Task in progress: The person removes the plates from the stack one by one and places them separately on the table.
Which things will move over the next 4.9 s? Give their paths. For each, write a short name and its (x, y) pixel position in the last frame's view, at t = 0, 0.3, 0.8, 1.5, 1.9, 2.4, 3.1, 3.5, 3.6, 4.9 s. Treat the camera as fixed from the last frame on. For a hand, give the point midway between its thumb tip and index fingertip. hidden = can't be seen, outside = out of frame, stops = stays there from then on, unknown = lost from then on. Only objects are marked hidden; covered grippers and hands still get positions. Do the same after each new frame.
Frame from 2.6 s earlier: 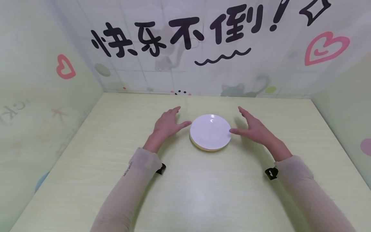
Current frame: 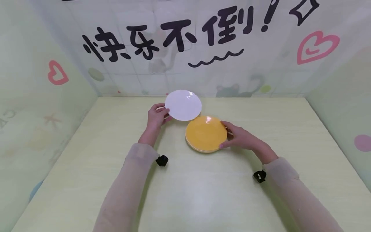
left hand: (163, 107) (160, 108) (158, 109) (153, 112) (152, 112) (156, 114) (164, 118) (171, 120) (171, 121) (183, 130)

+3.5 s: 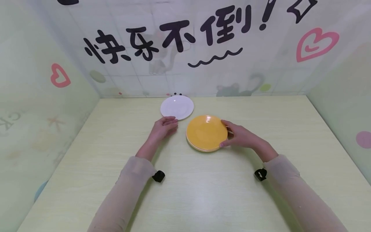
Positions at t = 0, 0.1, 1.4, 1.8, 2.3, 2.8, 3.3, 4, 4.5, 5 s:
yellow plate: (207, 132) (207, 132) (206, 132) (203, 132) (198, 130) (189, 123) (174, 114) (156, 108) (149, 107) (143, 107)
left hand: (171, 120) (172, 121) (183, 130) (180, 127) (176, 123) (166, 119) (152, 114) (136, 112) (128, 112) (125, 114)

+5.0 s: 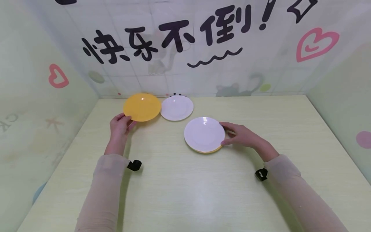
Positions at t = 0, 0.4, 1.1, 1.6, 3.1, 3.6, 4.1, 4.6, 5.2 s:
white plate: (205, 134) (205, 134) (205, 134) (205, 134) (205, 134) (204, 136) (199, 132) (186, 124) (157, 104)
left hand: (124, 114) (123, 115) (124, 116) (124, 116) (178, 129) (182, 131) (177, 126) (163, 122) (137, 111)

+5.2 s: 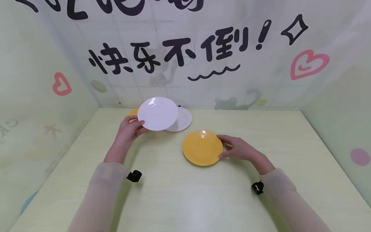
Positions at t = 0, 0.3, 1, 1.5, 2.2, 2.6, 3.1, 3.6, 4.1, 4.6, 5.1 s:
white plate: (158, 113) (145, 109) (117, 111) (107, 117) (109, 119) stops
left hand: (138, 119) (125, 116) (103, 122) (96, 127) (101, 128) (100, 129) (110, 124) (136, 125) (157, 131) (177, 141) (181, 143)

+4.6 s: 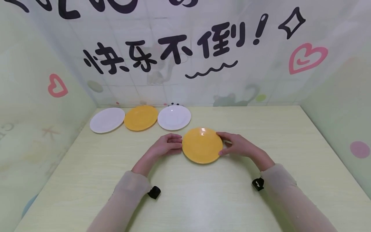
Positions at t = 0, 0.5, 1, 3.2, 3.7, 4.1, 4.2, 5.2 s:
yellow plate: (202, 145) (202, 145) (198, 142) hidden hidden (90, 152) stops

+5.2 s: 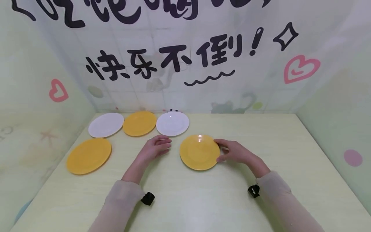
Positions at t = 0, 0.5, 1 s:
left hand: (165, 140) (177, 146) unknown

